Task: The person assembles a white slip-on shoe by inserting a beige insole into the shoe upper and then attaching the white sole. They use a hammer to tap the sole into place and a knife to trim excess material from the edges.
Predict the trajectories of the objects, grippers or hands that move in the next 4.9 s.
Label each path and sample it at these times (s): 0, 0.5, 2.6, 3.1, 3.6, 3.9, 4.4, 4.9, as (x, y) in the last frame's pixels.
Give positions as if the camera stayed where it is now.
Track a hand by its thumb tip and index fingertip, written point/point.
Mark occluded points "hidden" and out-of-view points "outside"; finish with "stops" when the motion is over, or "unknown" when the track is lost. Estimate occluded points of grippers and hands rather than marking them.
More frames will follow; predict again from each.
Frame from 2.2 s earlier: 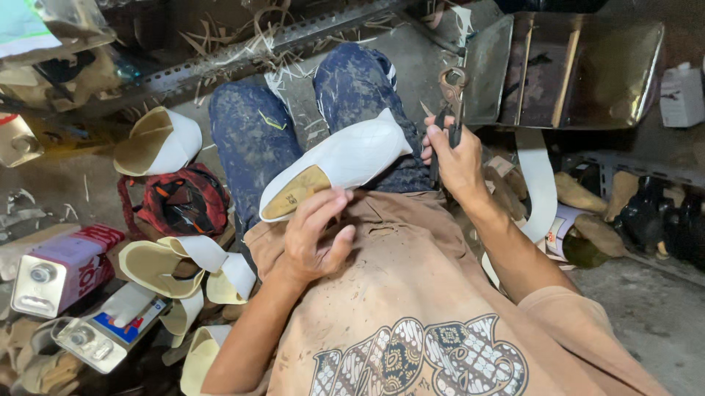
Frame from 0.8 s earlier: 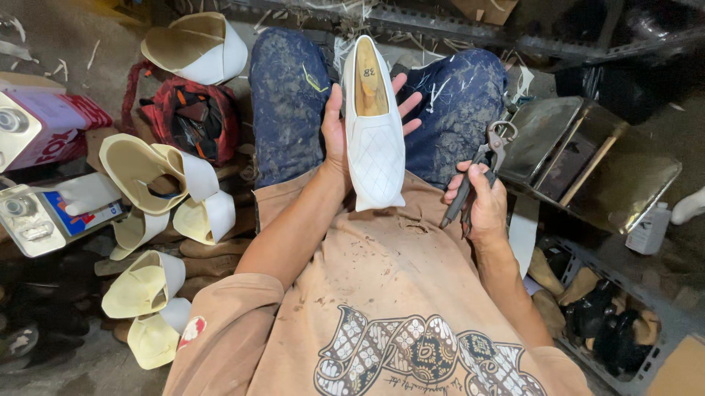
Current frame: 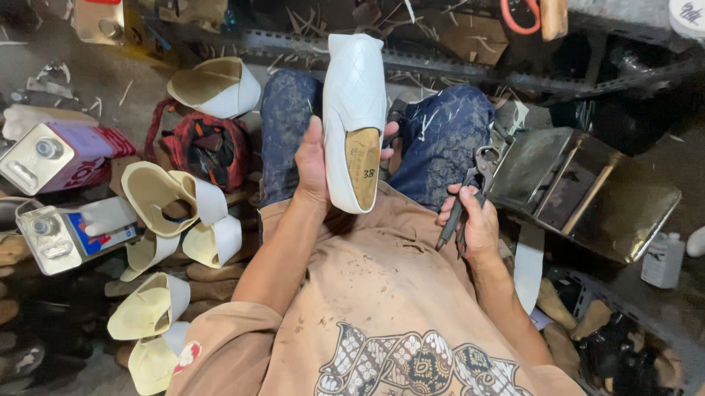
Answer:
white slip-on shoe upper: (355, 110) (359, 121) (374, 139) (375, 138) (352, 75) (287, 90) (352, 133) (363, 140)
wooden shoe last with beige insole: (362, 161) (364, 168) (378, 89) (382, 92) (389, 91) (316, 141) (367, 188) (378, 189)
black-handled metal pincers: (470, 192) (471, 192) (443, 234) stops
left hand: (317, 121)/(364, 104) (309, 125)/(371, 111) (323, 92)/(387, 79) (325, 91)/(393, 81) (301, 130)/(351, 46) (251, 109)/(320, 74) (316, 145)/(373, 111) (328, 152)/(377, 120)

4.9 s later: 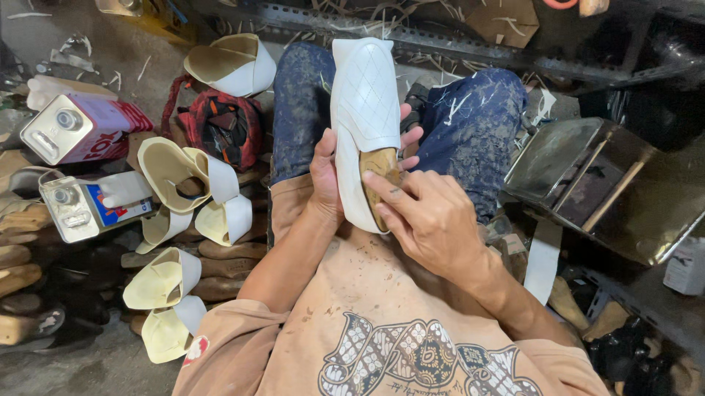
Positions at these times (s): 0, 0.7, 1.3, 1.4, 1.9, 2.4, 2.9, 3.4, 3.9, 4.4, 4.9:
white slip-on shoe upper: (366, 124) (370, 130) (412, 120) (411, 124) (414, 123) (411, 123) (413, 121) (413, 122) (413, 120) (443, 138) (437, 143)
wooden shoe last with beige insole: (379, 176) (371, 185) (409, 131) (409, 135) (411, 134) (409, 130) (410, 129) (409, 130) (409, 131) (437, 154) (434, 156)
black-handled metal pincers: (441, 224) (441, 224) (441, 224) (441, 224) (441, 224) (441, 224) (441, 224) (441, 224) (441, 224) (476, 240) (487, 221)
left hand: (329, 135)/(381, 104) (314, 132)/(390, 109) (410, 178)/(389, 105) (400, 161)/(384, 106) (401, 135)/(387, 120) (408, 132)/(385, 110) (381, 115)/(379, 118) (390, 113)/(387, 116) (412, 116)/(366, 51) (447, 153)/(455, 85) (437, 165)/(443, 100)
right hand: (380, 211)/(365, 183) (449, 130)/(473, 95) (466, 121)/(471, 100) (453, 125)/(460, 106) (438, 132)/(448, 114) (415, 136)/(445, 113) (462, 126)/(456, 130) (425, 120)/(452, 89) (443, 177)/(461, 149) (462, 251)/(441, 233) (473, 256)/(488, 252)

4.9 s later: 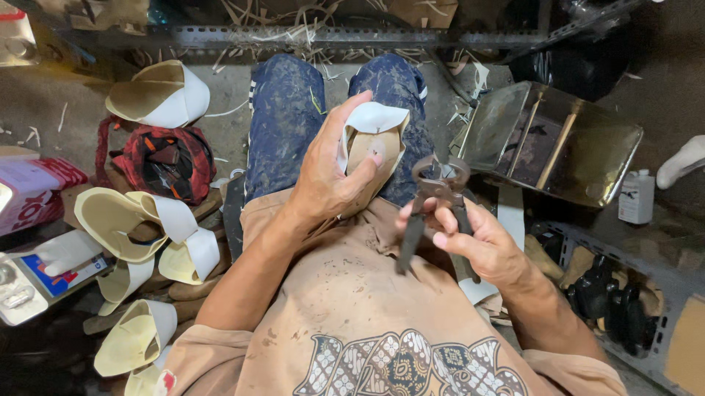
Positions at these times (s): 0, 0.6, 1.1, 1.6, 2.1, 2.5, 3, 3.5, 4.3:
white slip-on shoe upper: (372, 143) (397, 162) (404, 158) (361, 129) (344, 120) (350, 119) (352, 121) (342, 107) (334, 108)
wooden shoe last with beige insole: (372, 156) (394, 184) (399, 181) (360, 148) (346, 134) (351, 134) (354, 136) (327, 137) (402, 110)
black-handled metal pincers: (435, 209) (461, 229) (465, 221) (419, 184) outside (404, 230) stops
left hand: (378, 164)/(367, 100) (401, 193)/(405, 137) (404, 190)/(413, 136) (363, 144)/(357, 78) (331, 81)/(337, 56) (356, 103)/(356, 57) (370, 120)/(368, 77) (331, 154)/(300, 50) (256, 133)/(250, 129)
right hand: (431, 245)/(444, 238) (463, 246)/(442, 236) (471, 241)/(446, 232) (416, 208)/(405, 200) outside (396, 118)/(395, 92) (368, 54)/(374, 54) (410, 140)/(371, 140) (409, 130)/(415, 97)

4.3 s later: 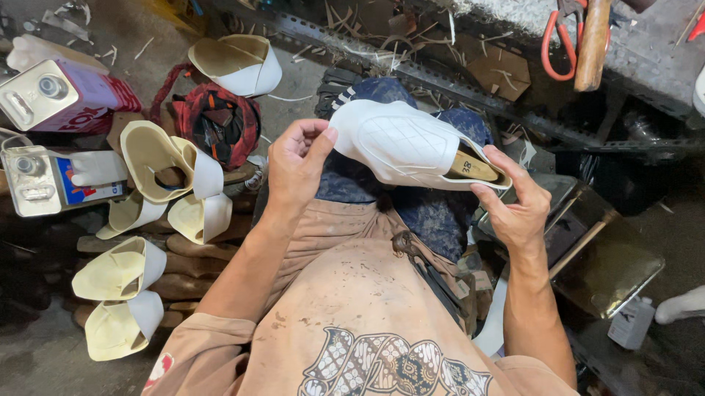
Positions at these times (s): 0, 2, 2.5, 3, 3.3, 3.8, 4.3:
white slip-on shoe upper: (413, 143) (518, 206) (515, 213) (512, 220) (526, 214) (588, 190) (397, 151)
wooden shoe last with beige insole: hidden hidden hidden hidden (184, 115) (394, 151) (438, 164)
right hand: (472, 187)/(490, 161) (572, 250)/(591, 236) unknown

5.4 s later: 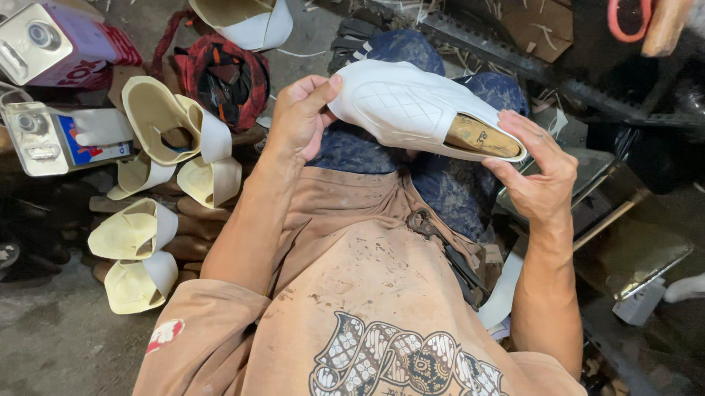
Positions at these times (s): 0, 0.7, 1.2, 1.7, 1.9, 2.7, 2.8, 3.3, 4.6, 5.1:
white slip-on shoe upper: (419, 110) (420, 111) (425, 114) (421, 112) (424, 111) (424, 112) (426, 114) (498, 173) (411, 96) (391, 75)
wooden shoe last with beige insole: (478, 136) (463, 139) (467, 141) (472, 140) (474, 141) (491, 139) (496, 140) hidden (383, 143) (373, 101)
left hand: (338, 85)/(338, 94) (328, 87)/(328, 96) (327, 84)/(328, 95) (334, 84)/(335, 94) (335, 86)/(335, 96) (348, 89)/(347, 98) (355, 93)/(354, 102) (444, 204)/(434, 150) (463, 193)/(482, 115) (408, 113)/(407, 32)
right hand: (484, 164)/(503, 132) (493, 169)/(530, 127) (497, 165)/(515, 139) (493, 166)/(512, 142) (491, 170)/(512, 142) (526, 166)/(529, 131) (479, 173)/(496, 141) (451, 184)/(482, 147) (470, 204)/(500, 143) (450, 261)/(459, 255)

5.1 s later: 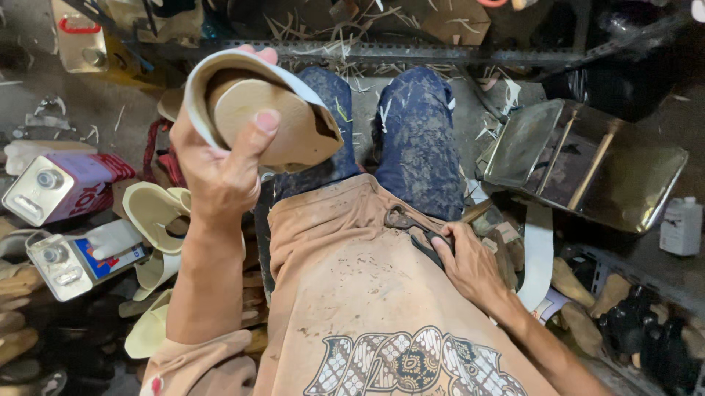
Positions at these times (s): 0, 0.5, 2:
white slip-on shoe upper: (259, 99) (331, 135) (318, 106)
wooden shoe last with beige insole: (264, 123) (336, 150) (311, 147)
black-handled metal pincers: (421, 233) (452, 211) (382, 162)
left hand: (282, 120)/(260, 66) (353, 160)/(349, 113) (341, 140)/(330, 80)
right hand: (437, 245)/(445, 237) (440, 236)/(419, 213) (380, 194)/(376, 177)

